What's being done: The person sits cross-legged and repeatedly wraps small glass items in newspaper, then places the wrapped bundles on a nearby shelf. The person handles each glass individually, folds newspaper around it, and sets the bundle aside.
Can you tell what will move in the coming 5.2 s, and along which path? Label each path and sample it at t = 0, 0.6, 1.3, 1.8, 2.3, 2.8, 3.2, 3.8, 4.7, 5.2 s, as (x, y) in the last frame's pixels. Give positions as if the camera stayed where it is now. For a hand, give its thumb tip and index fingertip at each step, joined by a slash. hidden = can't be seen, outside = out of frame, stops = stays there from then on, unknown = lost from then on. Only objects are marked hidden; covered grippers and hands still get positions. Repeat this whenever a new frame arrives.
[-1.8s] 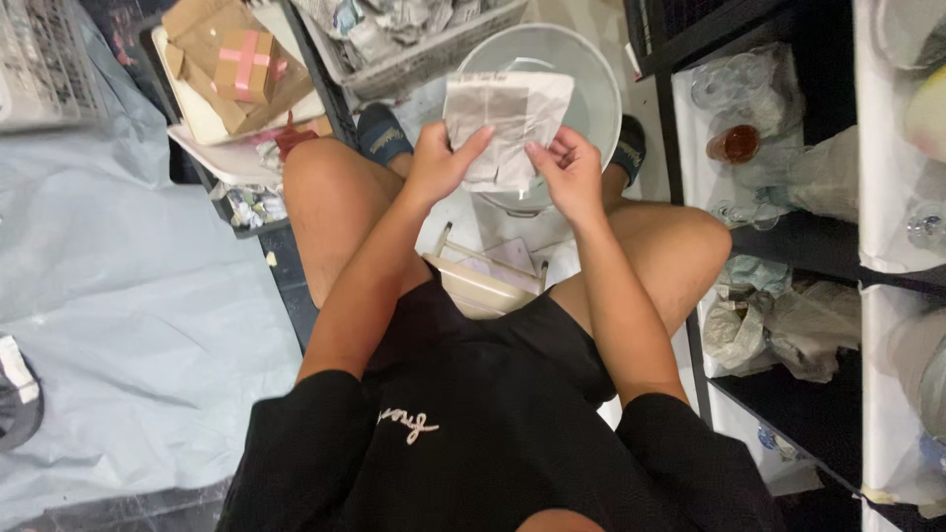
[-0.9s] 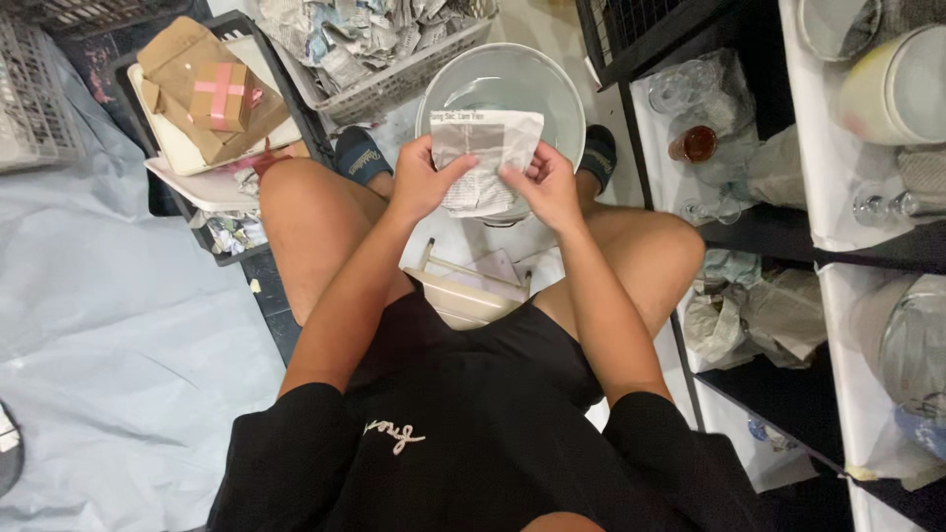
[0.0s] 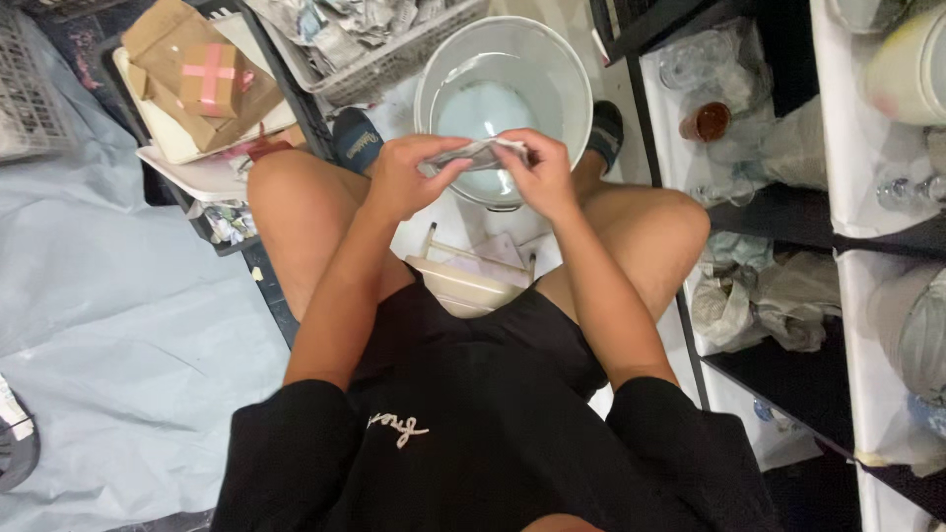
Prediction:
small folded newspaper piece: (476, 154) (481, 165) (475, 129) (476, 154) (474, 157) (478, 170) (481, 169) (486, 144) (476, 151) (478, 147)
left hand: (464, 163)/(461, 142) (445, 140)/(451, 140) (451, 141)/(451, 130) (448, 153)/(450, 148) (442, 159)/(454, 119) (472, 157)/(471, 148) (465, 160)/(463, 158) (468, 148)/(470, 133) (464, 143)/(465, 125) (462, 157)/(472, 139)
right hand: (499, 151)/(498, 141) (527, 130)/(510, 124) (500, 139)/(499, 130) (522, 135)/(504, 130) (496, 147)/(507, 108) (493, 147)/(493, 129) (517, 126)/(510, 129) (493, 150)/(496, 139) (502, 142)/(492, 130) (504, 144)/(495, 137)

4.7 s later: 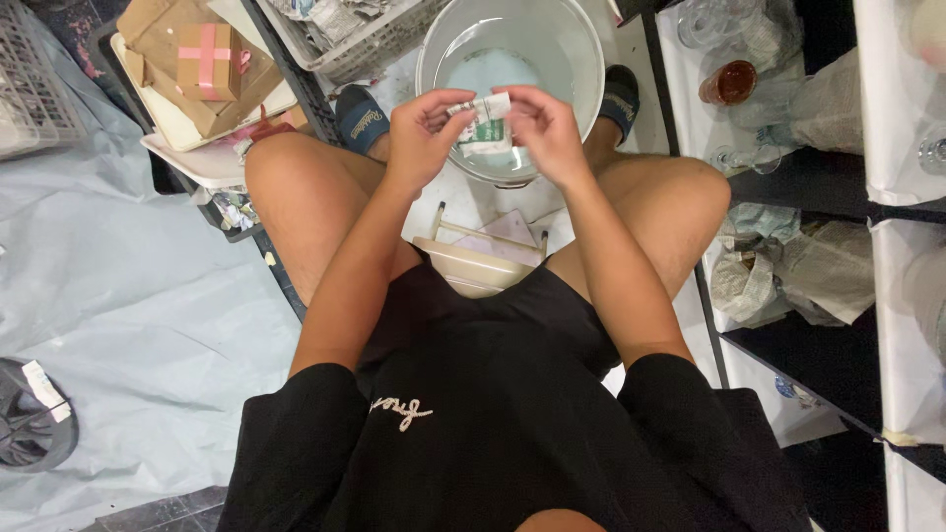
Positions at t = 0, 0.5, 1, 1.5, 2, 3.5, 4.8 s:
small folded newspaper piece: (483, 121) (485, 116) (491, 98) (489, 118) (484, 123) (489, 126) hidden
left hand: (470, 113)/(471, 93) (469, 128)/(479, 108) (470, 126)/(479, 100) (479, 123)/(478, 114) (476, 133)/(476, 118) (481, 128)/(488, 126) (466, 91)/(453, 29)
right hand: (511, 111)/(501, 97) (513, 112)/(503, 105) (505, 110)/(519, 103) (501, 120)/(500, 97) (497, 127)/(494, 98) (495, 134)/(492, 111) outside

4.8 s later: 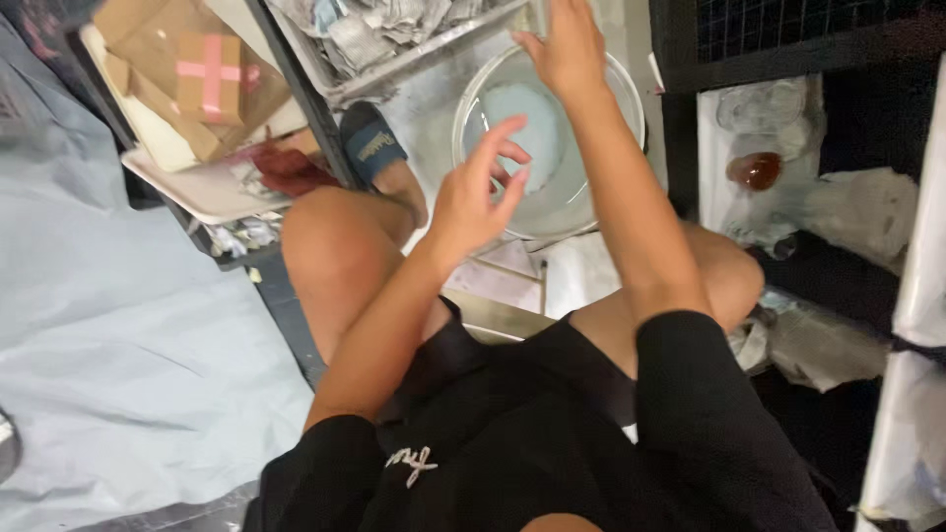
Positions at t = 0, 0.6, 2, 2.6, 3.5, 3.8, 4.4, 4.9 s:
crumpled newspaper wrapping with blue print: hidden hidden hidden hidden (585, 218) (556, 195) (570, 179) (625, 255)
square pale green dish: hidden hidden hidden hidden hidden hidden (525, 141) (605, 198)
left hand: (522, 173)/(517, 115) (641, 263)/(675, 232) (647, 261)/(677, 234) (642, 267)/(673, 241) (533, 219)/(533, 191) (526, 211)/(509, 165) (499, 191)/(492, 161) (574, 245)/(580, 229)
right hand: (511, 15)/outside (732, 218)/(728, 208) (779, 105)/(798, 94) (795, 126)/(809, 117) (583, 221)/(589, 181) (554, 225)/(588, 192) (615, 190)/(613, 187) (632, 208)/(638, 205)

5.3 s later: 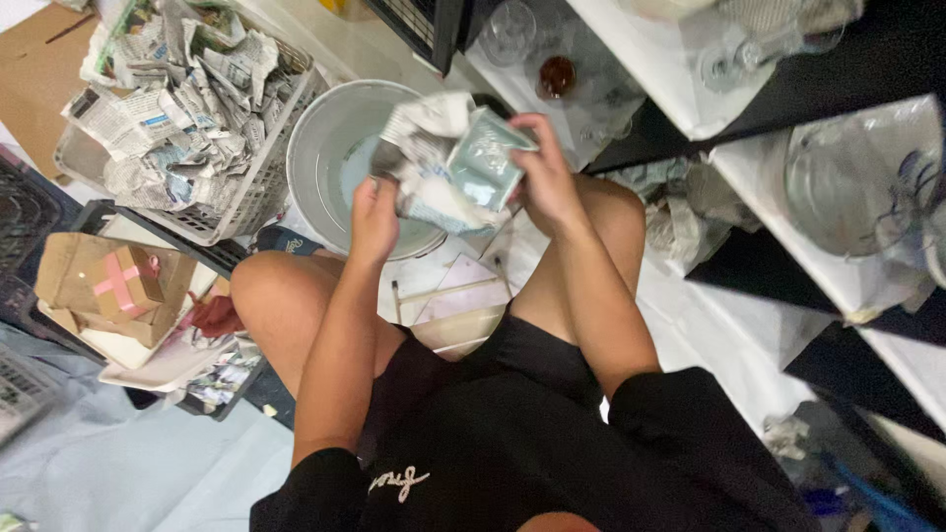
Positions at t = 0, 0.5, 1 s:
crumpled newspaper wrapping with blue print: (429, 163) (443, 152) (434, 144)
square pale green dish: (489, 158) (557, 21) hidden
left hand: (391, 172)/(408, 172) (404, 161)/(416, 154) (393, 157)/(403, 151)
right hand: (517, 151)/(518, 122) (592, 35)/(588, 16) outside

